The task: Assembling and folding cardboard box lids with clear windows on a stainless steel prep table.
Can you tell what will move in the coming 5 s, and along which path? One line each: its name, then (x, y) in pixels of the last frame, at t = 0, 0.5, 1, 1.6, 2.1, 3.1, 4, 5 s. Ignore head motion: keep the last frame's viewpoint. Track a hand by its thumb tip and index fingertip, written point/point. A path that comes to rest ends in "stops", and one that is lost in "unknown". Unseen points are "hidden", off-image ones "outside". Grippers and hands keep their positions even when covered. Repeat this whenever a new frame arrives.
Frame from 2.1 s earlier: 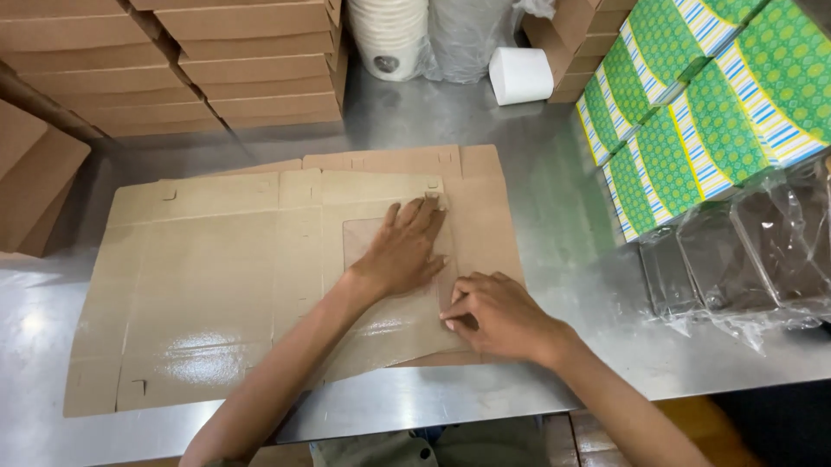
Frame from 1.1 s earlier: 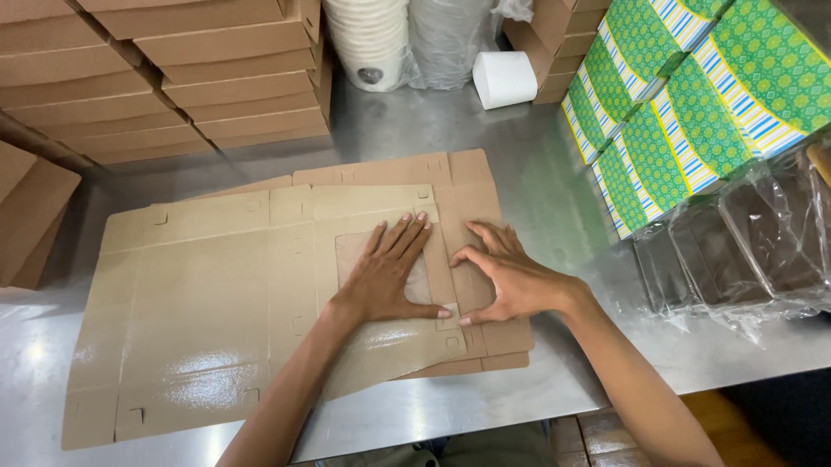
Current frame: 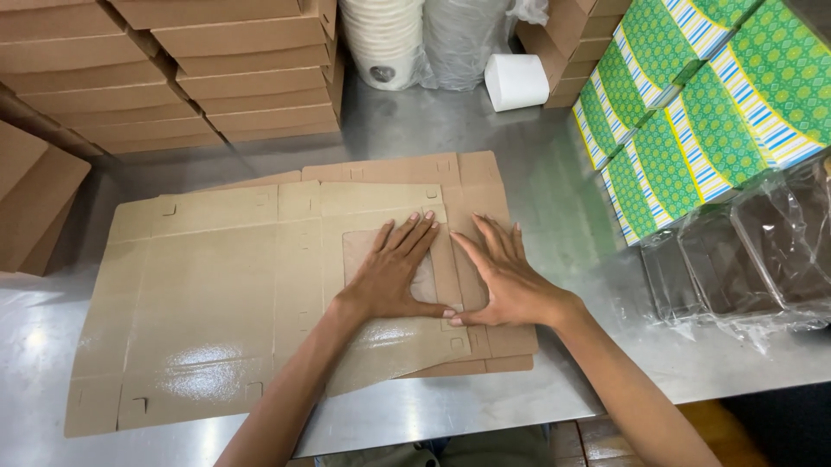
left hand: (457, 321)/(439, 227) (458, 320)/(438, 227) (455, 319)/(437, 227) (449, 332)/(437, 232) stops
right hand: (452, 330)/(452, 237) (461, 322)/(462, 232) (438, 335)/(434, 246) (470, 274)/(470, 207) (446, 230)/(444, 178) (446, 225)/(447, 179) (435, 218)/(449, 175) (423, 220)/(448, 172)

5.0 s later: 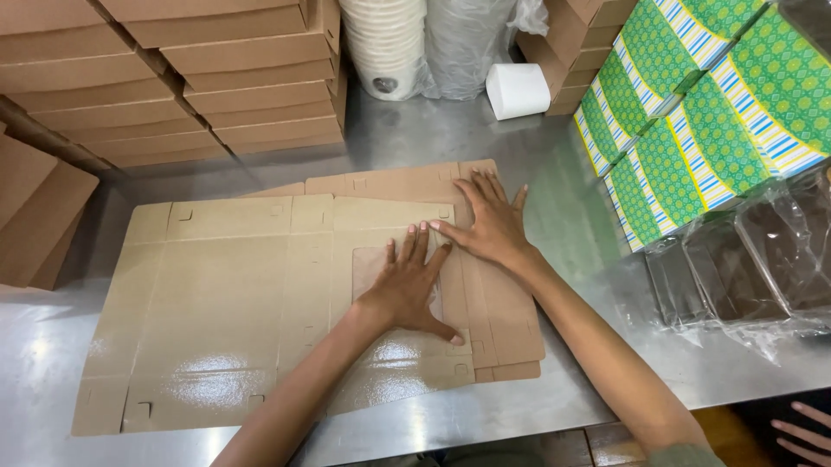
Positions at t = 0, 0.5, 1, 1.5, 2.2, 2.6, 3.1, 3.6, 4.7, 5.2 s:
flat cardboard box blank with clear window: (278, 306) (279, 306) (281, 306) (284, 305) (279, 309) (276, 309) (281, 309) (285, 309) (330, 293) (326, 296)
left hand: (460, 344)/(452, 246) (459, 345)/(450, 247) (459, 346)/(450, 247) (463, 347)/(453, 245) (442, 213)/(443, 191) (429, 213)/(446, 204) (449, 218)/(444, 211) (456, 233)/(455, 227) (446, 402)/(441, 312) (437, 365)/(435, 338)
right hand: (429, 229)/(453, 181) (460, 220)/(460, 184) (447, 221)/(459, 182) (442, 225)/(463, 183) (456, 383)/(431, 353) (472, 374)/(469, 381) (481, 378)/(491, 374) (468, 350)/(473, 356) (531, 313)/(530, 275) (526, 307)/(515, 292)

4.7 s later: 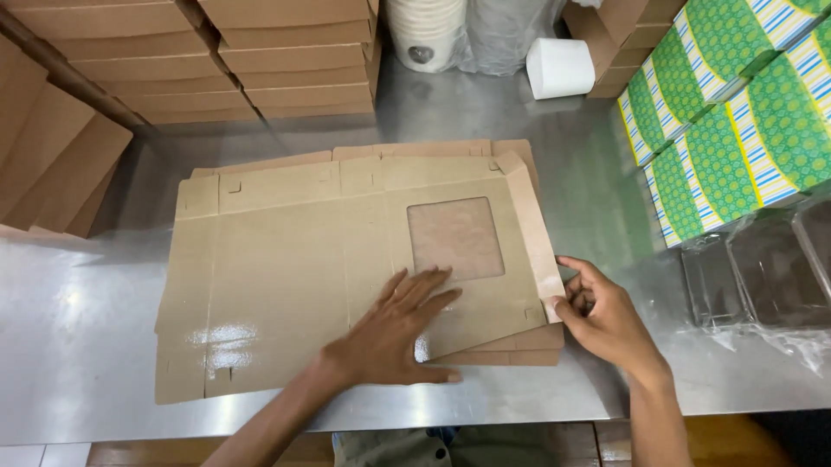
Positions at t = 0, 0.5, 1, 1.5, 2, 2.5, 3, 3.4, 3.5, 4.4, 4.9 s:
left hand: (460, 380)/(461, 291) (454, 344)/(453, 317) (442, 278)/(443, 256) stops
right hand: (553, 301)/(555, 262) (549, 295)/(538, 278) (559, 303)/(543, 278) (507, 313)/(502, 305) (421, 334)/(415, 318) (516, 307)/(512, 302) (439, 321)/(441, 327) (432, 321)/(432, 322) (457, 316)/(458, 316) (468, 311)/(464, 311) (434, 324)/(431, 324)

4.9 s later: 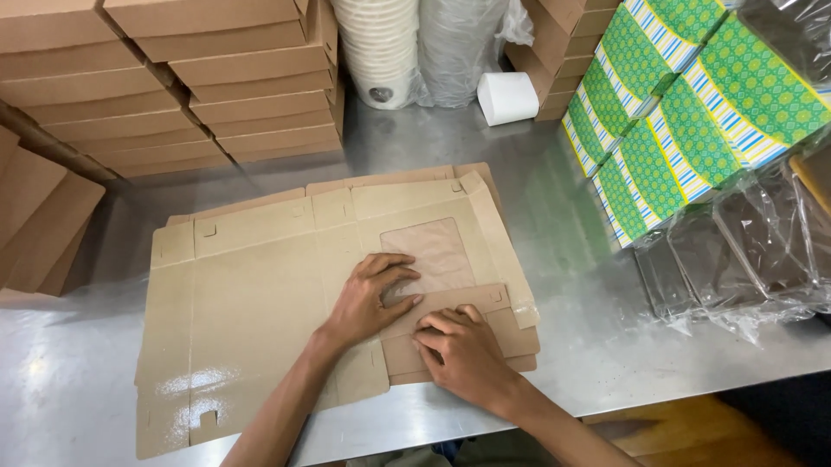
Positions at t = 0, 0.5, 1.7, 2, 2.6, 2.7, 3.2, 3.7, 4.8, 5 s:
flat cardboard box blank with clear window: (327, 301) (327, 300) (314, 322) stops
left hand: (420, 297)/(417, 278) (419, 298)/(417, 278) (403, 354)/(411, 324) (419, 364)/(420, 278) (423, 363)/(411, 241) (427, 363)/(418, 246) (425, 361)/(417, 273) stops
right hand: (416, 342)/(413, 343) (494, 320)/(486, 320) (444, 248)/(443, 230) (443, 234)/(443, 222) (438, 246)/(445, 240) (438, 247)/(443, 242) (479, 238)/(477, 234) (469, 236)/(474, 227) (407, 249)/(417, 217) (377, 251)/(390, 222)

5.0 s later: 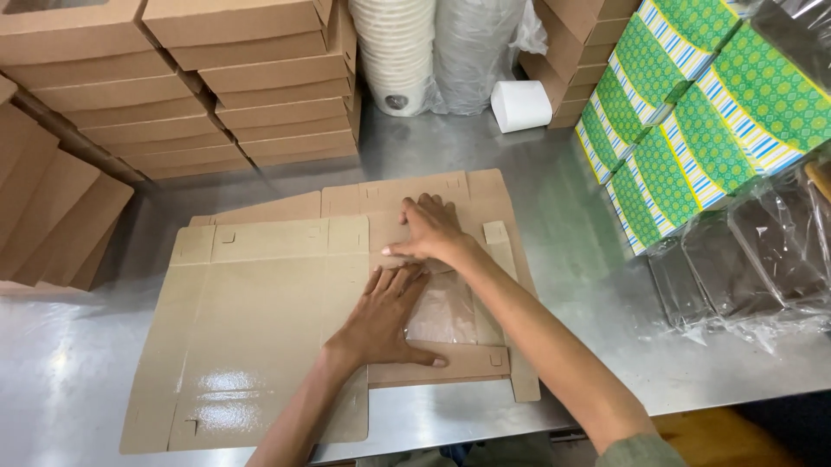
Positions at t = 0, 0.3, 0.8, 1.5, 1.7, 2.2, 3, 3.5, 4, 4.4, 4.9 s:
flat cardboard box blank with clear window: (330, 323) (330, 323) (330, 320) (330, 320) (330, 321) (331, 321) (330, 320) (330, 322) (330, 323) (332, 322) (323, 298)
left hand: (439, 365)/(430, 276) (441, 367)/(431, 276) (442, 368)/(430, 276) (437, 367)/(430, 275) (437, 366)/(429, 276) (438, 366)/(430, 276) (441, 366)/(430, 276) (441, 367)/(430, 276) (441, 369)/(428, 277) (409, 274)/(411, 243) (391, 220)/(371, 204)
right hand: (391, 254)/(404, 226) (394, 253)/(408, 226) (483, 246)/(504, 220) (443, 249)/(459, 217) (408, 252)/(423, 220) (392, 253)/(411, 228) (492, 245)/(513, 220) (413, 250)/(429, 223) (439, 248)/(454, 221) (445, 378)/(443, 359) (442, 370)/(432, 369)

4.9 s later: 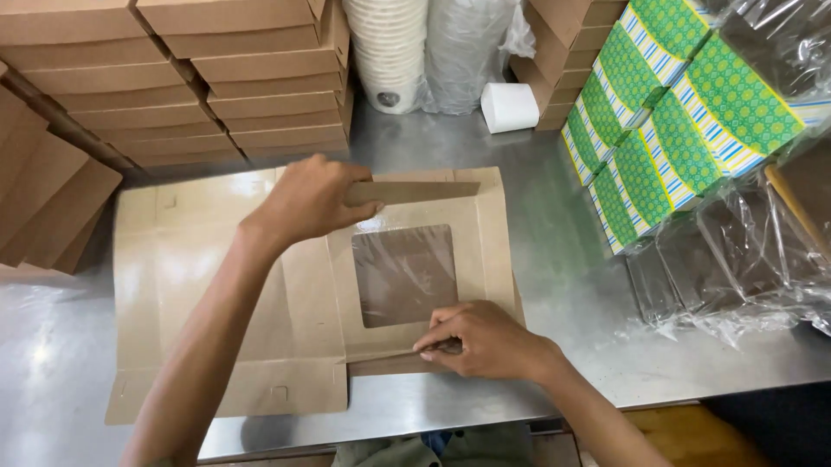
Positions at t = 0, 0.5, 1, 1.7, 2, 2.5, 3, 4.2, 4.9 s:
flat cardboard box blank with clear window: (309, 283) (300, 241) (332, 278) (337, 309) (333, 321) (325, 322) (322, 319) stops
left hand: (378, 209)/(359, 193) (275, 220)/(297, 269) (370, 347)/(384, 346) (426, 370)/(411, 388) (445, 355)/(425, 363) (441, 355)/(431, 345) (437, 352)/(416, 250) (433, 345)/(415, 253) (432, 327)/(414, 252)
right hand: (425, 356)/(415, 355) (421, 302)/(436, 297) (444, 208)/(443, 208) (440, 236)/(433, 206) (430, 235)/(431, 233) (427, 242)/(412, 241) (425, 259)/(414, 249) (464, 359)/(462, 356) (407, 375)/(400, 360)

